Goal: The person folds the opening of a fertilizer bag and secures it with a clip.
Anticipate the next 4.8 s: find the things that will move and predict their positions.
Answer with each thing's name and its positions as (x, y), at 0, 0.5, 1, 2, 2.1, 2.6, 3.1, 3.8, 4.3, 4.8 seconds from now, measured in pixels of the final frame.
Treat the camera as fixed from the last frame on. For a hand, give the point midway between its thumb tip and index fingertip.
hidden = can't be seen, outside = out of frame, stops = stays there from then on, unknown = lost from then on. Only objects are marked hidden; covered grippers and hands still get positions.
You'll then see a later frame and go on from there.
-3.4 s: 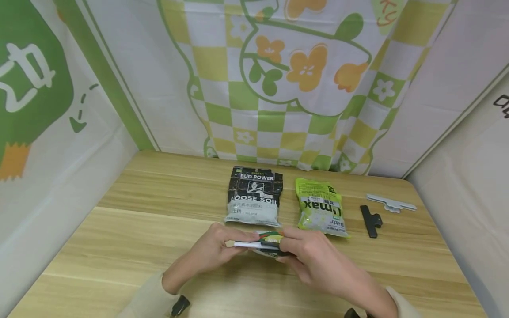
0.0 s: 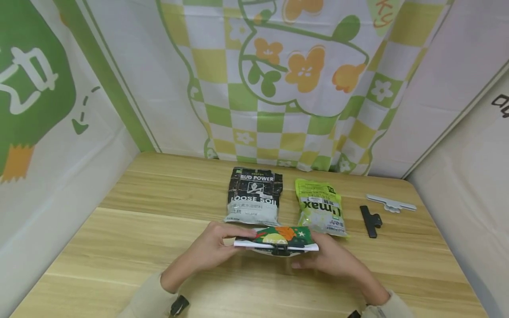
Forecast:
white and green fertilizer bag: (276, 239) (276, 239) (276, 240) (272, 250) (273, 250) (265, 248) (254, 240) (235, 226) (222, 215) (210, 205)
black bag clip: (281, 249) (280, 247) (279, 244) (278, 231) (278, 231) (273, 225) (262, 214) (240, 195) (229, 185) (217, 176)
left hand: (247, 241) (248, 238) (249, 235) (247, 232) (246, 232) (240, 226) (230, 215) (211, 199) (199, 188) (190, 180)
right hand: (281, 249) (277, 244) (278, 245) (277, 252) (277, 253) (272, 251) (262, 244) (244, 238) (232, 230) (229, 223)

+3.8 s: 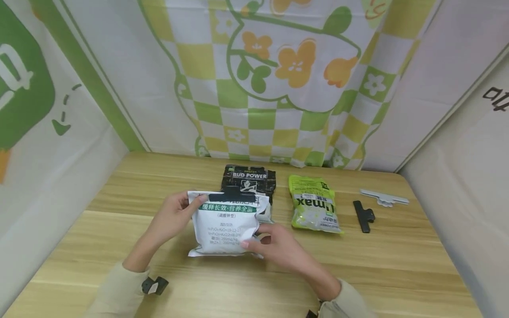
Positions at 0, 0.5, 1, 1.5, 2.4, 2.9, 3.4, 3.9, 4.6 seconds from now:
white and green fertilizer bag: (227, 226) (214, 215) (202, 206) (191, 196) (183, 192) stops
black bag clip: (232, 195) (220, 185) (208, 175) (197, 168) (191, 168) stops
left hand: (202, 200) (190, 188) (180, 180) (172, 171) (166, 170) (165, 173) (164, 175) (164, 175) (169, 161)
right hand: (237, 239) (224, 231) (221, 224) (201, 209) (184, 202) (188, 196) (189, 196) (190, 195) (198, 196)

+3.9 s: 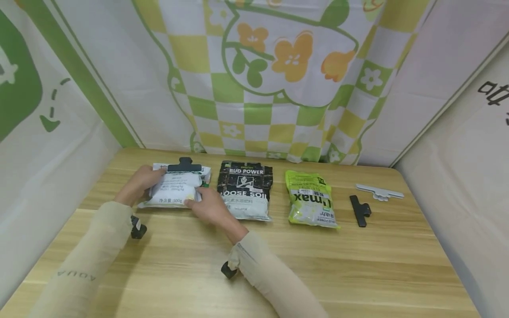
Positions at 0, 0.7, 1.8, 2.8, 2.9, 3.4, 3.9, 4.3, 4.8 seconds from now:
left hand: (158, 173) (163, 158) (210, 175) (217, 178) (217, 179) (219, 183) (221, 187) stops
right hand: (186, 193) (194, 193) (255, 191) (258, 197) (258, 197) (250, 204) (250, 207) (251, 206) (255, 206)

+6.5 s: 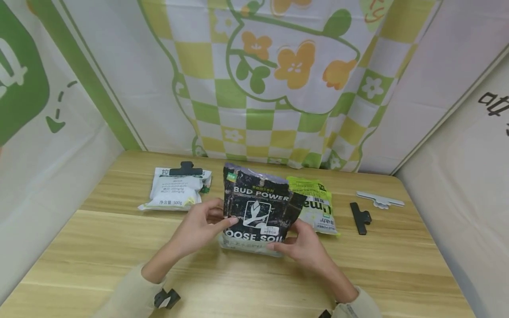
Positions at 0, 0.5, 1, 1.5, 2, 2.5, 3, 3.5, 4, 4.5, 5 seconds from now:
black Bud Power soil bag: (257, 213) (254, 221) (252, 227) stops
left hand: (229, 216) (228, 221) (224, 231) (224, 228) (225, 223) (225, 223) (220, 223) (210, 218) (210, 218) (209, 217) (215, 216)
right hand: (263, 230) (262, 236) (261, 238) (261, 236) (266, 227) (270, 228) (274, 228) (277, 225) (283, 227) (285, 226) (279, 219)

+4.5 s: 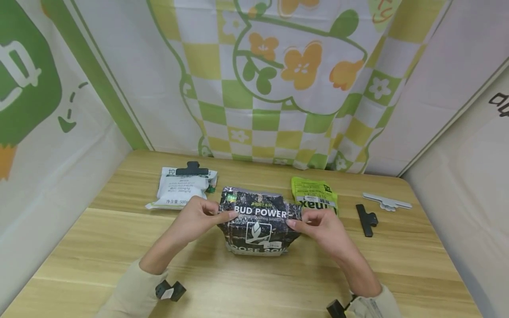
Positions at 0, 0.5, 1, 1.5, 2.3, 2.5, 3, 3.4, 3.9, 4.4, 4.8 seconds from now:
black Bud Power soil bag: (258, 227) (258, 229) (258, 230) (258, 236) (257, 235) (257, 235) (259, 229) (260, 233) (259, 241) (260, 237) (261, 234)
left hand: (215, 217) (221, 216) (231, 208) (234, 225) (234, 226) (234, 226) (234, 223) (232, 231) (231, 244) (232, 237) (232, 234)
right hand: (290, 227) (284, 219) (277, 223) (276, 231) (275, 230) (276, 229) (280, 225) (279, 232) (282, 244) (283, 239) (290, 234)

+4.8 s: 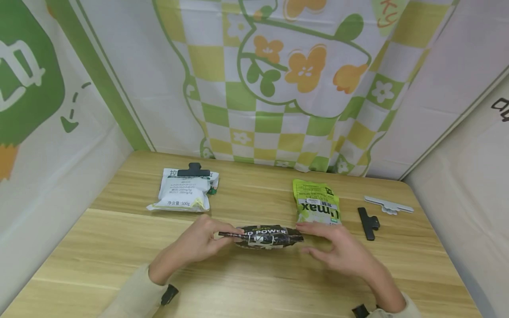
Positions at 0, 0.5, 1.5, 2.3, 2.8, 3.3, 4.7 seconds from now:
right hand: (292, 237) (320, 225) (378, 206) (382, 206) (379, 207) (376, 210) (379, 202)

